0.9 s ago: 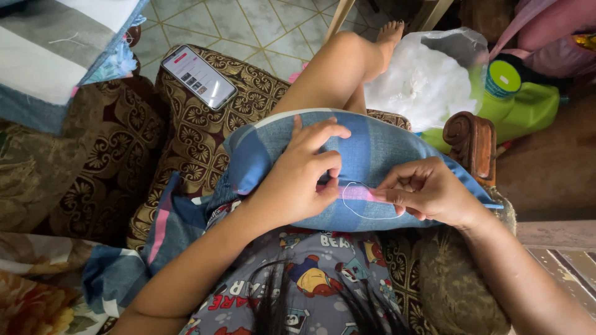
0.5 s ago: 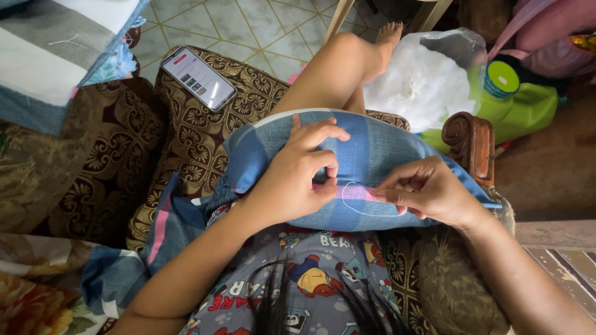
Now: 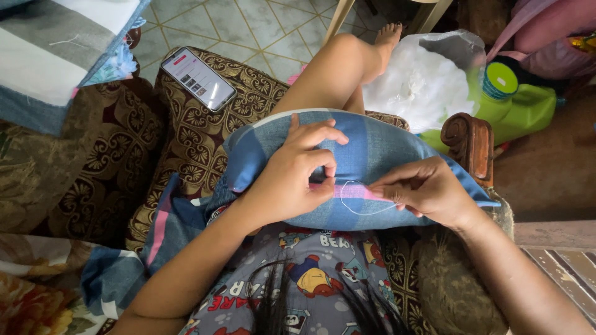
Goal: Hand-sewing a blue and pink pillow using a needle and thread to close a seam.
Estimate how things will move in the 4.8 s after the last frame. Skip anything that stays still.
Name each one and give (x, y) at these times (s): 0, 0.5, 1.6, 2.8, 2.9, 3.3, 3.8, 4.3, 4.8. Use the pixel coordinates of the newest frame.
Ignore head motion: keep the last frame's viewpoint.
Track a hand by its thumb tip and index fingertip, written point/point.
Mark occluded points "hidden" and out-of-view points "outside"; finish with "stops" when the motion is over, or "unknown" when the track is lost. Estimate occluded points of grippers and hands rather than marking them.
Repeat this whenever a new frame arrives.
sewing needle with white thread: (360, 185) (358, 184) (342, 182) (304, 173) (281, 165) (226, 161) (393, 231) (416, 194) (416, 189)
left hand: (329, 179)/(321, 183) (331, 182)/(320, 182) (327, 178)/(320, 182) (295, 171)/(294, 179) (272, 166)/(271, 176) (212, 149)/(222, 164) (383, 233)/(375, 233) (413, 186)/(404, 194) (379, 147)/(382, 138)
right hand: (376, 194)/(370, 187) (379, 198)/(369, 190) (380, 181)/(371, 182) (386, 166)/(376, 176) (388, 165)/(376, 176) (388, 166)/(381, 178) (433, 190)/(427, 183) (409, 222)/(418, 194) (414, 178)/(408, 170)

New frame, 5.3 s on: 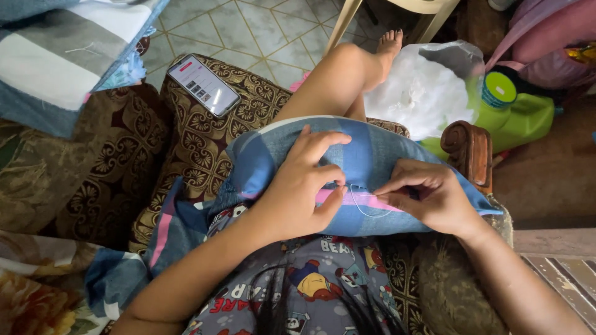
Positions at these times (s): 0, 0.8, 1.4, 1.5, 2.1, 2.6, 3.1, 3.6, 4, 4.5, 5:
sewing needle with white thread: (366, 193) (363, 191) (360, 190) (360, 190) (358, 191) (357, 191) (359, 192) (358, 192) (355, 199) hidden hidden
left hand: (342, 188)/(336, 192) (335, 196)/(334, 192) (335, 190)/(332, 189) (336, 191)/(333, 189) (335, 187)/(333, 189) (337, 187)/(337, 192) (340, 188)/(344, 193) (343, 190)/(350, 197) (353, 202)/(350, 199) (354, 205)/(360, 195) (337, 189)/(342, 191)
right hand: (378, 199)/(375, 195) (374, 198)/(371, 190) (372, 199)/(369, 191) (371, 199)/(369, 190) (368, 196)/(366, 190) (368, 191)/(368, 194) (366, 195)/(370, 195) (362, 203)/(365, 192) (363, 204)/(351, 204) (449, 241)/(464, 232) (451, 239)/(458, 196)

